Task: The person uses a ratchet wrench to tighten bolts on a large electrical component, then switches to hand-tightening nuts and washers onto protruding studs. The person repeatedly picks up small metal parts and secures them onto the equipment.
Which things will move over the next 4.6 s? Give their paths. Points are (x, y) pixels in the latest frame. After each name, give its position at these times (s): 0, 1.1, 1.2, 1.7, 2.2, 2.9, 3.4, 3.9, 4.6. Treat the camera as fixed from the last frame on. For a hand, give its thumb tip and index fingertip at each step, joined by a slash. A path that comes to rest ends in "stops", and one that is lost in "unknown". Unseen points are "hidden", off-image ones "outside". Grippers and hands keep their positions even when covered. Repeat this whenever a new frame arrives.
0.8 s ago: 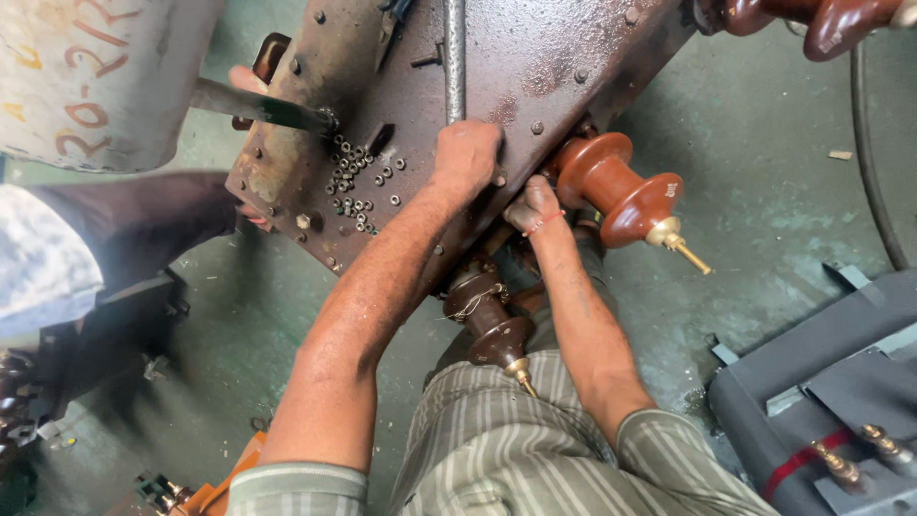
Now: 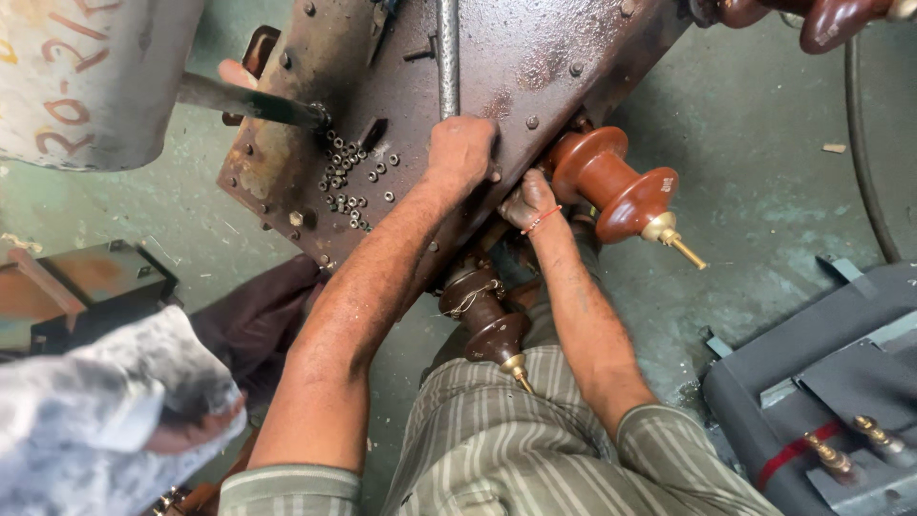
handful of small metal nuts: hidden hidden hidden hidden (463, 238) (480, 247) (487, 228) hidden hidden
left hand: (493, 168)/(483, 142) (491, 161)/(482, 142) (490, 159)/(484, 141) (495, 156)/(488, 139) (442, 197)/(473, 197) (440, 221)/(493, 202) (445, 209)/(493, 199) (504, 164)/(484, 155) (502, 169)/(480, 148)
right hand: (499, 151)/(494, 149) (504, 150)/(497, 144) (500, 142)/(495, 141) (495, 141)/(492, 134) (518, 196)/(511, 183) (487, 264)/(470, 242) (519, 217)/(523, 212) (501, 151)/(496, 150) (505, 148)/(502, 159)

